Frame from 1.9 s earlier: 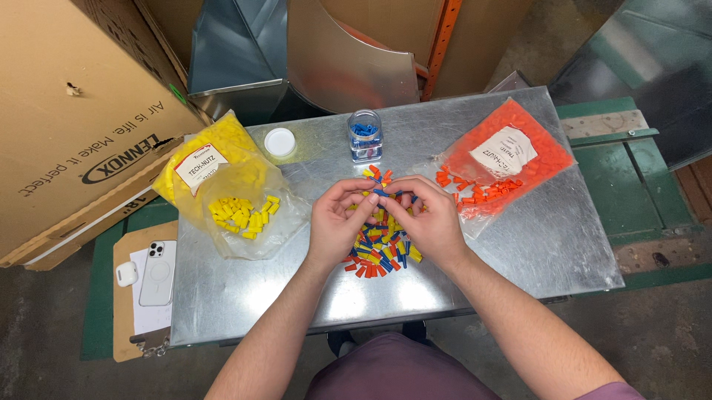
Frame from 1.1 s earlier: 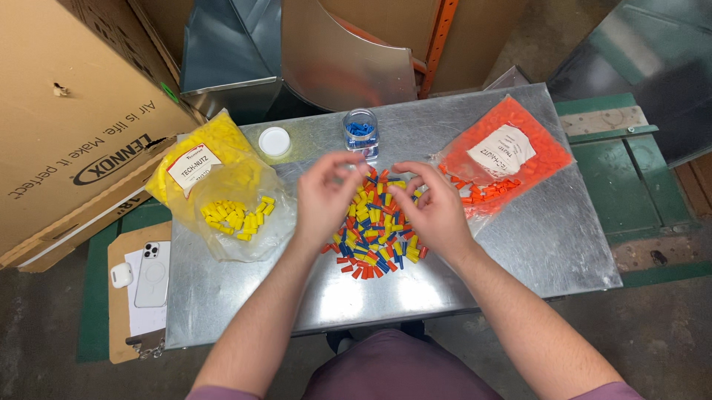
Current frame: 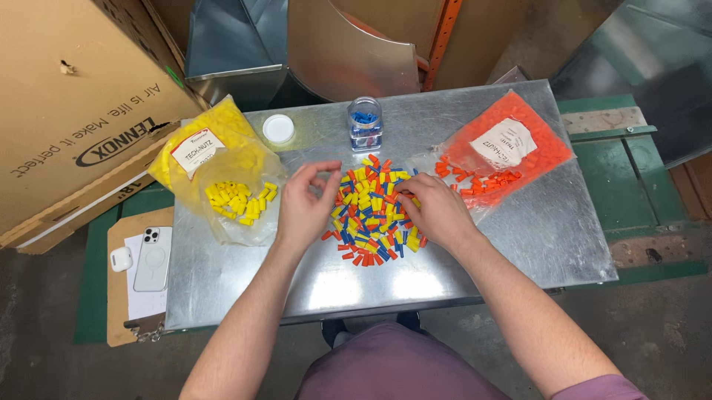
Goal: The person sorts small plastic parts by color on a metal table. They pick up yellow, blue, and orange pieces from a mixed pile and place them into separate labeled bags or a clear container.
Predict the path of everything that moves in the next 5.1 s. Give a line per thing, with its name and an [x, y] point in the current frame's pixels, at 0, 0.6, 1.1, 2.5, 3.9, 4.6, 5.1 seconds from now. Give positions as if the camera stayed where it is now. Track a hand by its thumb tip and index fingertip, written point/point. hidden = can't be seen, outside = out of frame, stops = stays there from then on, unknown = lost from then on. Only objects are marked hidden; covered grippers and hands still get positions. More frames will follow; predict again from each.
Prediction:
yellow wire nut: hidden hidden [395, 219] [336, 213] hidden hidden hidden
left hand: [336, 175]/[339, 163] [336, 219]/[339, 208] [349, 219]/[353, 209] [313, 224]/[315, 213] [346, 246]/[345, 235] [355, 243]/[356, 234] [368, 224]/[366, 213]
right hand: [402, 200]/[399, 190] [392, 220]/[390, 203] [391, 228]/[389, 214] [342, 222]/[340, 209] [393, 214]/[387, 202] [393, 232]/[388, 220] [377, 224]/[369, 214]

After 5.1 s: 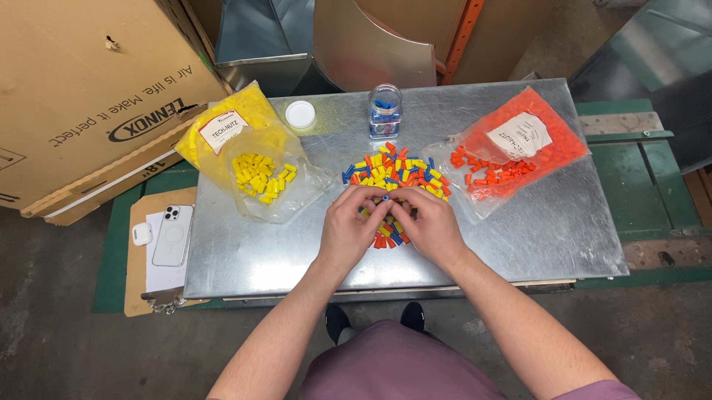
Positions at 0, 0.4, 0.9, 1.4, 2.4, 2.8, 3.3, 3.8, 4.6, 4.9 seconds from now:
blue wire nut: [385, 198] [388, 194] [395, 188] [401, 97] hidden hidden hidden hidden hidden hidden
left hand: [386, 203]/[385, 193] [389, 197]/[390, 186] [392, 193]/[392, 181] [365, 198]/[363, 183] [375, 197]/[370, 187] [380, 194]/[373, 186] [379, 197]/[371, 189] [390, 197]/[383, 191] [400, 201]/[398, 189] [399, 202]/[397, 192]
right hand: [393, 205]/[386, 195] [396, 195]/[390, 184] [398, 194]/[395, 182] [408, 105]/[408, 99] [423, 178]/[417, 169] [431, 188]/[426, 180] [433, 190]/[428, 183] [400, 196]/[395, 183] stops

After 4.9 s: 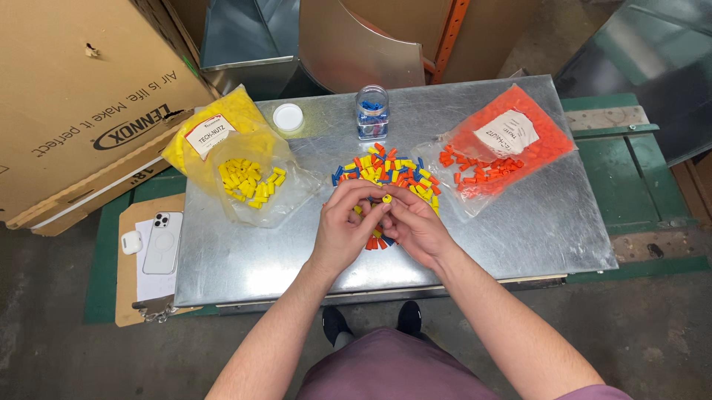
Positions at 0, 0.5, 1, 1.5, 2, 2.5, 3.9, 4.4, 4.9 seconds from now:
yellow wire nut: [387, 199] [366, 195] [262, 182] hidden hidden hidden hidden hidden hidden
left hand: [387, 205]/[385, 195] [366, 204]/[360, 194] [319, 236]/[318, 229] [309, 244]/[310, 239] [325, 233]/[326, 226] [333, 225]/[335, 211] [411, 205]/[408, 195] [354, 188]/[357, 178] [351, 196]/[353, 184]
right hand: [390, 204]/[382, 188] [373, 201]/[366, 189] [268, 185]/[266, 174] [251, 169]/[250, 166] [353, 182]/[352, 176] [416, 202]/[415, 196] [456, 196]/[450, 186] [480, 165]/[486, 160] [476, 168]/[477, 171]

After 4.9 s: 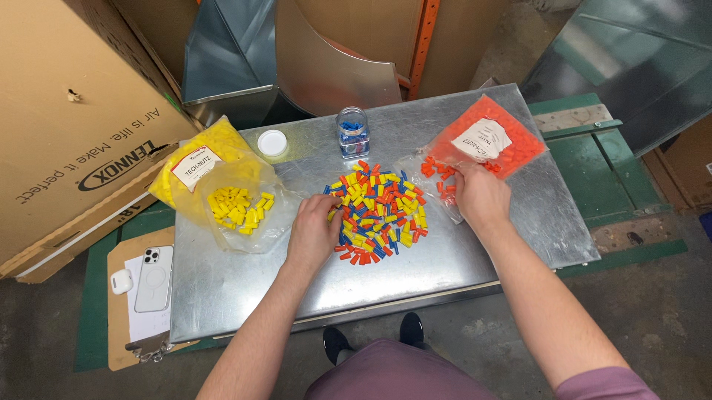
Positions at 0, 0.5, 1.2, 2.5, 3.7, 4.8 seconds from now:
left hand: [339, 213]/[340, 202] [325, 241]/[325, 231] [331, 239]/[331, 230] [362, 203]/[367, 196] [317, 201]/[331, 201] [341, 214]/[340, 208]
right hand: [457, 176]/[458, 179] [435, 222]/[434, 215] [414, 221]/[411, 214] [370, 209]/[367, 195] [460, 161]/[464, 152] [375, 211]/[375, 197]

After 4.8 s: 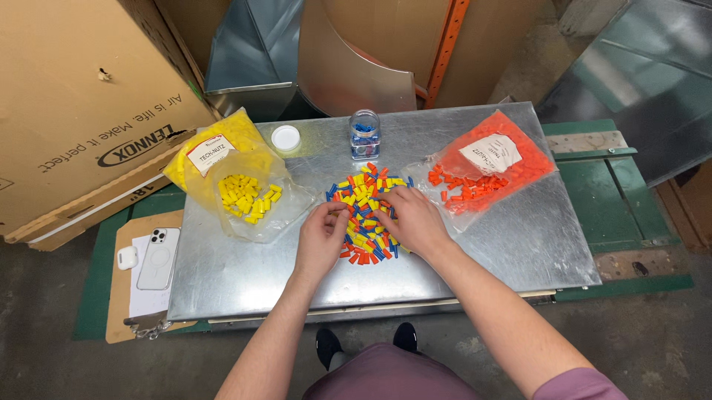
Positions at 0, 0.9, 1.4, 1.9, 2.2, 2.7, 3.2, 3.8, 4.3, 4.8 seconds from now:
yellow wire nut: hidden [372, 189] [379, 191] [371, 193] [309, 195] hidden hidden hidden hidden hidden
left hand: [345, 212]/[345, 206] [356, 202]/[354, 193] [376, 196]/[374, 185] [369, 204]/[367, 192] [328, 233]/[325, 221] [306, 264]/[306, 253] [313, 263]/[313, 251] [334, 247]/[340, 236] [338, 253]/[342, 245] [348, 223]/[346, 216]
right hand: [379, 212]/[380, 199] [378, 196]/[379, 186] [383, 198]/[381, 179] [373, 197]/[372, 186] [311, 199]/[305, 191] [241, 195]/[247, 189] [321, 206]/[323, 203] [421, 226]/[420, 215] [408, 221]/[405, 212] [385, 215]/[383, 204]

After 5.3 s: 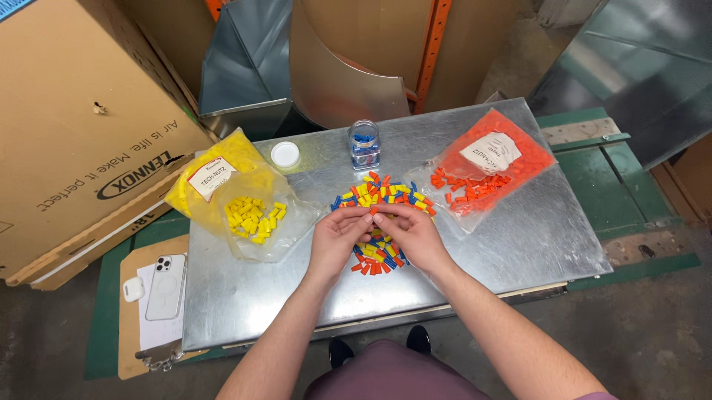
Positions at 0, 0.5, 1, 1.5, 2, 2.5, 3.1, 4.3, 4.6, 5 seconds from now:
orange wire nut: [373, 210] [410, 203] hidden hidden hidden hidden hidden hidden hidden hidden
left hand: [371, 219]/[370, 209] [368, 225]/[368, 212] [355, 230]/[356, 221] [341, 247]/[339, 237] [356, 246]/[355, 237] [355, 245]/[356, 236] [357, 240]/[359, 232] [295, 215]/[294, 209] [258, 207]/[260, 201] [269, 211]/[261, 206]
right hand: [376, 219]/[373, 206] [416, 209]/[415, 199] [478, 181]/[484, 178] [461, 203]/[460, 196] [411, 230]/[405, 223] [405, 237]/[399, 227] [397, 218]/[391, 201] [389, 209]/[381, 202] [396, 204]/[386, 201] [420, 197]/[411, 192]

